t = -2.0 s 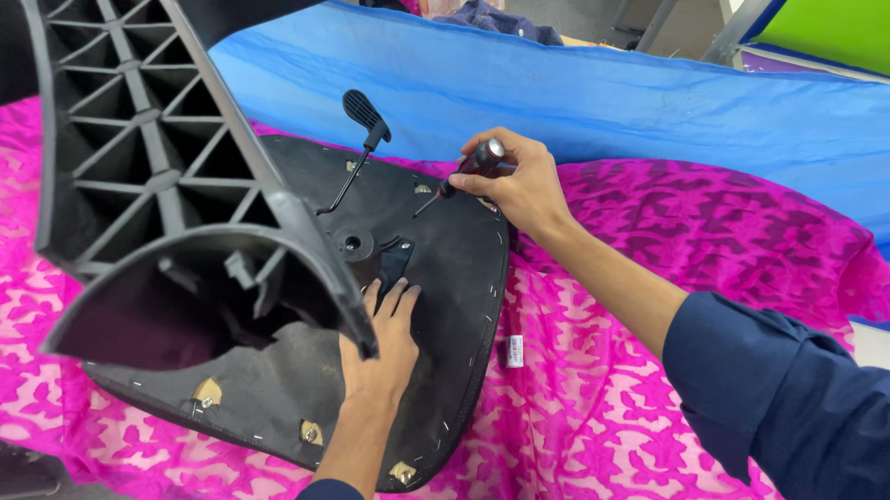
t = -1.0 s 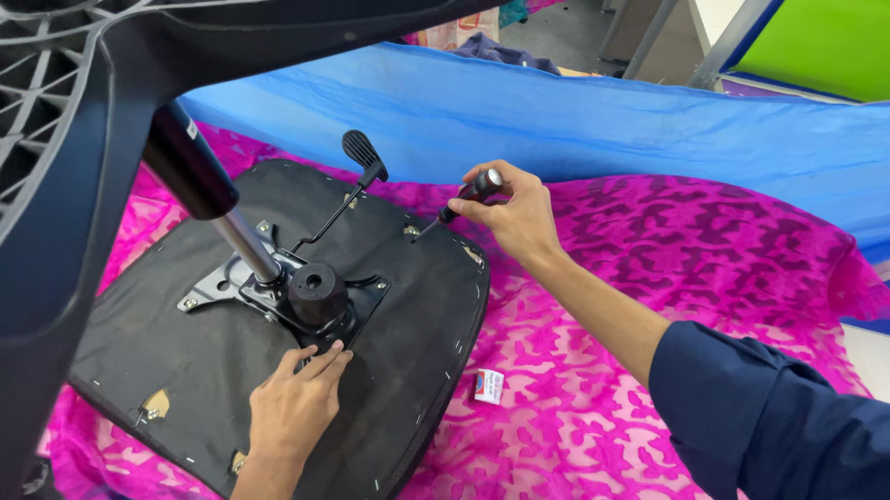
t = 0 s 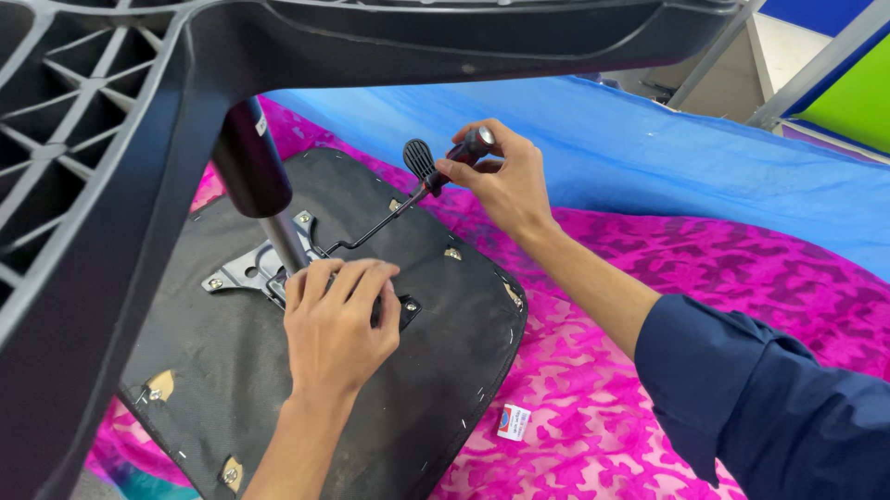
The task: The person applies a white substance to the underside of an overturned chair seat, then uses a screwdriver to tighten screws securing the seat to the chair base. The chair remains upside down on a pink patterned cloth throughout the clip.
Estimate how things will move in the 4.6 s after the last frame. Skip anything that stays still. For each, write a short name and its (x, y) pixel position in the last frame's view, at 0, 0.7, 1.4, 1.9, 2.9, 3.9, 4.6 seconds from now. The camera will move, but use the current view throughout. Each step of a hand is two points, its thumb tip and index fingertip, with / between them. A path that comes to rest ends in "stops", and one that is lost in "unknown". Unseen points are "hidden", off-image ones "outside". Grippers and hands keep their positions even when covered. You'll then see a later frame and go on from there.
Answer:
screwdriver with dark red handle: (453, 162) (420, 151) (419, 154) (413, 146) (406, 148) (408, 151) (398, 143)
left hand: (383, 286)/(388, 275) (372, 277)/(373, 272) (395, 260)/(393, 258) (389, 251)/(387, 250) (385, 249)/(378, 215) (378, 258)/(380, 212) (382, 247)/(381, 209)
right hand: (444, 166)/(457, 144) (409, 151)/(427, 134) (405, 157)/(423, 139) (398, 148)/(416, 131) (388, 160)/(407, 143) (394, 156)/(409, 142) (382, 151)/(400, 133)

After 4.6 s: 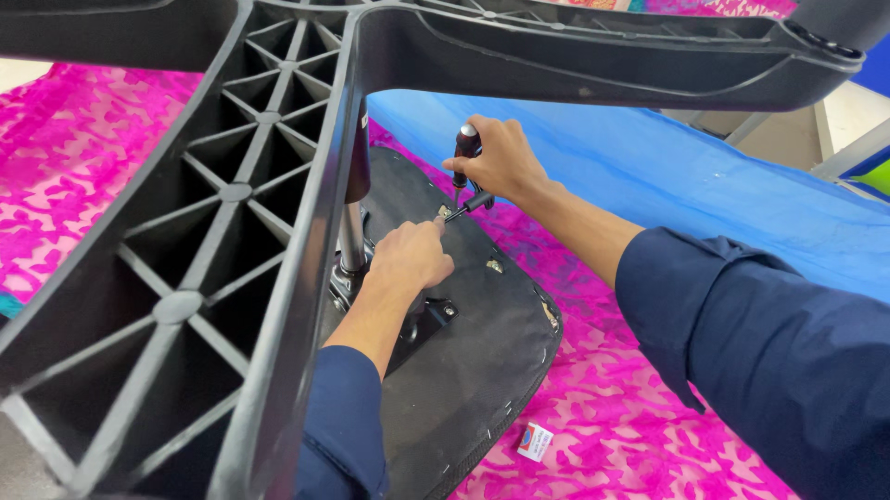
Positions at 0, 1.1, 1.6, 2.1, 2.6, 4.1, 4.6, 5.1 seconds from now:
screwdriver with dark red handle: (463, 160) (416, 147) (415, 146) (417, 145) (441, 142) (445, 148) (442, 152) (429, 159)
left hand: (433, 257)/(435, 220) (426, 152)/(417, 143) (425, 151)/(417, 139) (427, 153)/(418, 141) (451, 143)/(440, 101) (454, 121)/(457, 102) (449, 124)/(461, 98) (440, 123)/(445, 106)
right hand: (447, 165)/(467, 150) (497, 321)/(503, 307) (495, 325)/(500, 311) (495, 326)/(499, 311) (495, 327)/(499, 310) (499, 321)/(502, 309) stops

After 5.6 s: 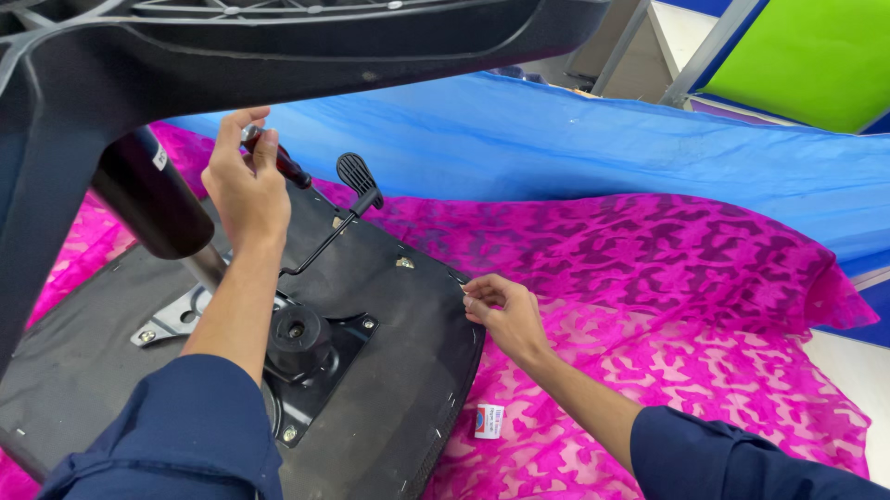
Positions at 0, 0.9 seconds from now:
screwdriver with dark red handle: (288, 168) (407, 217)
left hand: (273, 132)/(266, 114) (425, 223)/(439, 206)
right hand: (468, 300)/(466, 291) (477, 327)/(472, 303)

